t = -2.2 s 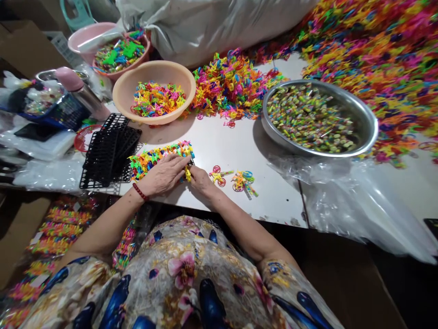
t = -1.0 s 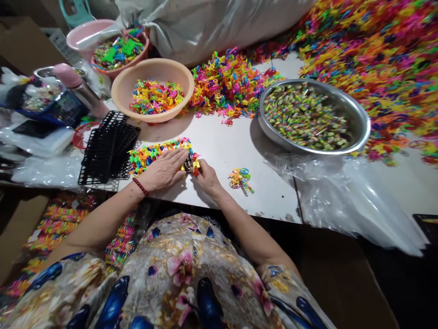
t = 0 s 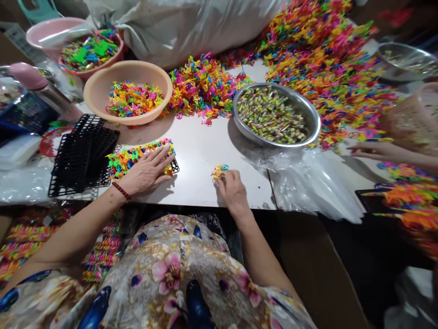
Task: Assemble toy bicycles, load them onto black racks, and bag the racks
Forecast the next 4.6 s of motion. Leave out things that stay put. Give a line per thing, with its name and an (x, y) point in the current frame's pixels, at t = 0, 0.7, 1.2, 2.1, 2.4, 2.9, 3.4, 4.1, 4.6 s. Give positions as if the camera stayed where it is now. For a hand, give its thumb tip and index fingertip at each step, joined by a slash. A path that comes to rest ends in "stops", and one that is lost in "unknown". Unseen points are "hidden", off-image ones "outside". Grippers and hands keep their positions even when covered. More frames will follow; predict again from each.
black rack loaded with colorful toy bicycles: (142, 160) (144, 159) (143, 158) (145, 158) (144, 156) (145, 158) (148, 158) (148, 163) (156, 165)
orange toy bicycle: (218, 173) (214, 168) (176, 167) hidden hidden hidden hidden hidden hidden
green toy bicycle: (215, 170) (215, 170) (215, 170) (214, 171) (188, 160) (185, 159) (182, 158) hidden hidden
left hand: (169, 176)/(174, 156) (172, 173)/(180, 159) (173, 175)/(179, 154) (177, 171)/(183, 157) (178, 169)/(181, 151) (181, 175)/(185, 153) (183, 176)/(187, 155) (132, 145)/(133, 131) (131, 166)/(132, 166)
right hand: (216, 178)/(216, 173) (213, 173)/(208, 169) (179, 170)/(174, 169) (216, 173)/(212, 172) (182, 164)/(182, 165) unknown

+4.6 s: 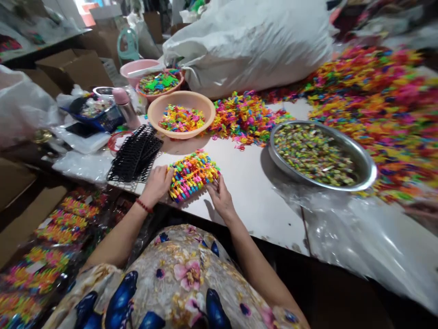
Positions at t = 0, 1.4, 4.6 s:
black rack loaded with colorful toy bicycles: (192, 175) (211, 181) (216, 190)
left hand: (174, 171)/(173, 171) (197, 207)/(199, 203) (211, 126)/(215, 129)
right hand: (208, 186)/(219, 171) (298, 217)/(327, 205) (286, 211)/(277, 190)

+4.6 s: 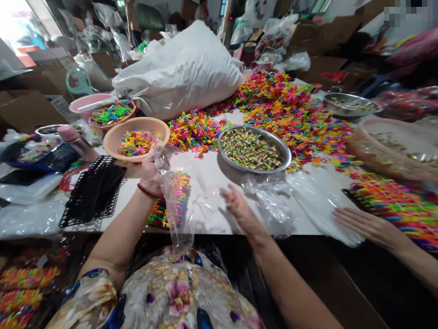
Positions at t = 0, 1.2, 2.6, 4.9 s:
clear plastic bag: (175, 199) (213, 195) (265, 209) (179, 161)
left hand: (158, 146)/(161, 149) (157, 161)/(158, 170) (248, 193)/(246, 192) (162, 174)/(165, 174)
right hand: (228, 202)/(225, 186) (267, 192)/(265, 183) (265, 216)/(259, 204) (187, 178)/(185, 183)

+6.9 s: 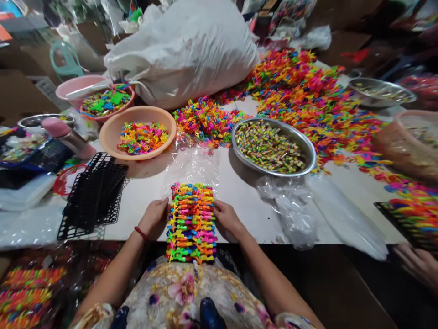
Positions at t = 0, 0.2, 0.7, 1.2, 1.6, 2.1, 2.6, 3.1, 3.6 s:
clear plastic bag: (193, 172) (192, 171) (192, 167) (192, 173) (190, 164) (188, 166) (187, 180) (192, 188) (187, 210)
left hand: (170, 199)/(169, 210) (166, 196)/(165, 192) (173, 177)/(170, 183) (171, 196)/(170, 200) (175, 184)/(172, 189) (175, 182)/(173, 186) (166, 217)/(172, 217) (163, 215)/(164, 222) (155, 247)/(158, 251)
right hand: (208, 205)/(208, 205) (212, 204)/(211, 195) (209, 181)/(210, 189) (212, 196)/(210, 198) (205, 181)/(206, 187) (197, 174)/(202, 178) (213, 213)/(209, 213) (219, 222)/(215, 224) (222, 257)/(216, 260)

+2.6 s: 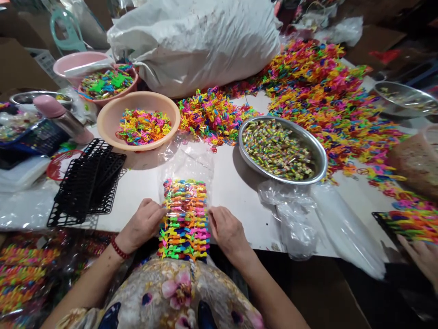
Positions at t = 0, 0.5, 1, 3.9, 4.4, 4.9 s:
clear plastic bag: (187, 178) (191, 186) (183, 209) hidden hidden hidden
left hand: (161, 214)/(167, 215) (159, 212)/(159, 218) (148, 244)/(151, 247) (83, 162)/(83, 163) (75, 157)/(75, 163) (50, 158)/(56, 160)
right hand: (210, 216)/(206, 215) (216, 225)/(211, 227) (215, 262)/(209, 264) unknown

